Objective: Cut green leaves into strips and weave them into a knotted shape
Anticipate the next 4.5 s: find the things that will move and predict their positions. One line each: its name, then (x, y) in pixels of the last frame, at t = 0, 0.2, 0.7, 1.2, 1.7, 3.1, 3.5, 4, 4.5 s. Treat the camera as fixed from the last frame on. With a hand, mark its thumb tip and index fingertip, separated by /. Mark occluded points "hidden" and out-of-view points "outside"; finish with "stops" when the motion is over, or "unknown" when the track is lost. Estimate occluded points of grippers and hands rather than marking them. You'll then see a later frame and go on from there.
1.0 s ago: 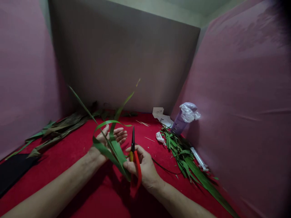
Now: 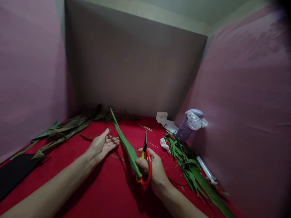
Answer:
scissors with red and yellow handles: (145, 156) (148, 152) (147, 153) (146, 153) (144, 154) (136, 162) (136, 162) (136, 159) (135, 156)
split green leaf with long stem: (129, 151) (134, 152) (132, 151) (132, 151) (128, 148) (119, 137) (118, 137) (109, 130) (110, 133)
left hand: (111, 132)/(114, 134) (127, 139)/(128, 144) (135, 152)/(135, 151) (131, 144)/(134, 151) (133, 150)/(133, 148) (122, 137)/(122, 135) (122, 137)/(122, 134) (112, 131)/(111, 130) (115, 135)/(114, 137)
right hand: (137, 159)/(141, 151) (140, 155)/(143, 148) (138, 156)/(142, 148) (137, 156)/(142, 149) (136, 156)/(139, 152) (134, 168)/(131, 165) (132, 169)/(131, 165) (141, 165)/(140, 161) (132, 119)/(134, 118)

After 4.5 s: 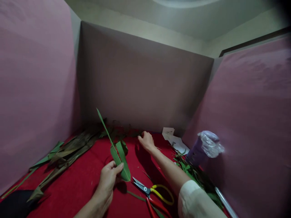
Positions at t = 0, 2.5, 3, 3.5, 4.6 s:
woven green leaf figure: (135, 133) (148, 146) (142, 146) (136, 146) (138, 135)
right hand: (140, 137)/(142, 136) (142, 132)/(136, 149) unknown

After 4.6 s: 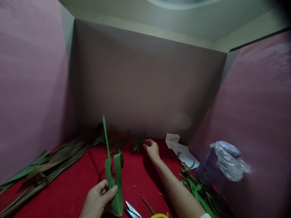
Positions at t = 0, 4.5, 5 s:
woven green leaf figure: (137, 141) (139, 148) (139, 148)
left hand: (121, 184)/(118, 187) (122, 191)/(118, 188) (122, 192)/(118, 187)

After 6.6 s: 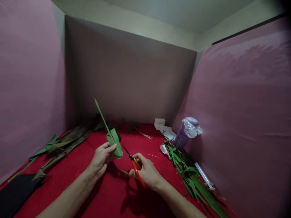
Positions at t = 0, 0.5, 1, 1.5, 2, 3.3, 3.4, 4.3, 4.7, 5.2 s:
split green leaf with long stem: (115, 143) (117, 143) (118, 144) (119, 144) (119, 145) (119, 145) (119, 145) (119, 146) stops
left hand: (119, 146)/(118, 145) (120, 144)/(119, 141) (122, 147)/(120, 143) (122, 147)/(120, 144) (122, 147)/(121, 143) (123, 147)/(124, 145) (123, 147)/(124, 145) (123, 147)/(124, 146) (124, 148)/(125, 147) (124, 148)/(125, 148)
right hand: (131, 173)/(133, 164) (128, 179)/(134, 169) (128, 176)/(133, 169) (128, 177)/(133, 169) (129, 177)/(133, 168) (130, 176)/(131, 169) (130, 175)/(131, 170) (133, 178)/(133, 171) (132, 177)/(133, 172) (131, 178)/(131, 170)

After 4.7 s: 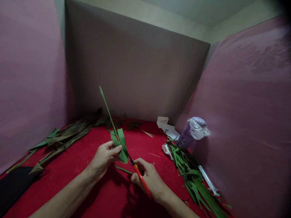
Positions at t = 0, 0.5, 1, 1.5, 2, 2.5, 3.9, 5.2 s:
scissors with red and yellow handles: (135, 165) (134, 166) (134, 166) (135, 166) (135, 167) (134, 167) (135, 170) (133, 175)
split green leaf with long stem: (120, 145) (120, 145) (120, 146) (121, 146) (121, 147) (122, 148) (125, 152) (121, 155)
left hand: (124, 146)/(125, 146) (124, 147)/(125, 146) (123, 147)/(124, 146) (125, 148)/(125, 148) (125, 148)/(126, 149) (126, 148)/(126, 149) (129, 153)/(130, 153) (123, 147)/(123, 146)
right hand: (131, 177)/(133, 172) (130, 178)/(130, 169) (130, 176)/(131, 170) (130, 174)/(131, 169) (129, 175)/(132, 171) (131, 175)/(131, 172) (136, 174)/(131, 174) (129, 186)/(128, 183)

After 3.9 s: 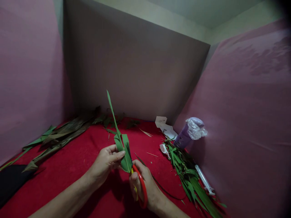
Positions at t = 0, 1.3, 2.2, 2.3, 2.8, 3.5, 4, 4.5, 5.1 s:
split green leaf with long stem: (123, 151) (118, 154) (119, 156) (119, 155) (121, 158) (119, 157) (119, 160) stops
left hand: (127, 152)/(128, 152) (121, 146)/(121, 145) (124, 148)/(123, 149) (124, 148)/(123, 149) (125, 148)/(123, 151) (124, 147)/(123, 149) (124, 148)/(122, 151) (125, 150)/(123, 152) (124, 148)/(122, 151)
right hand: (134, 174)/(129, 173) (126, 185)/(125, 182) (126, 181)/(127, 180) (125, 180)/(127, 181) (127, 186)/(125, 181) (126, 180)/(128, 182) (122, 185)/(125, 180) (124, 180)/(127, 182) (123, 188)/(124, 182)

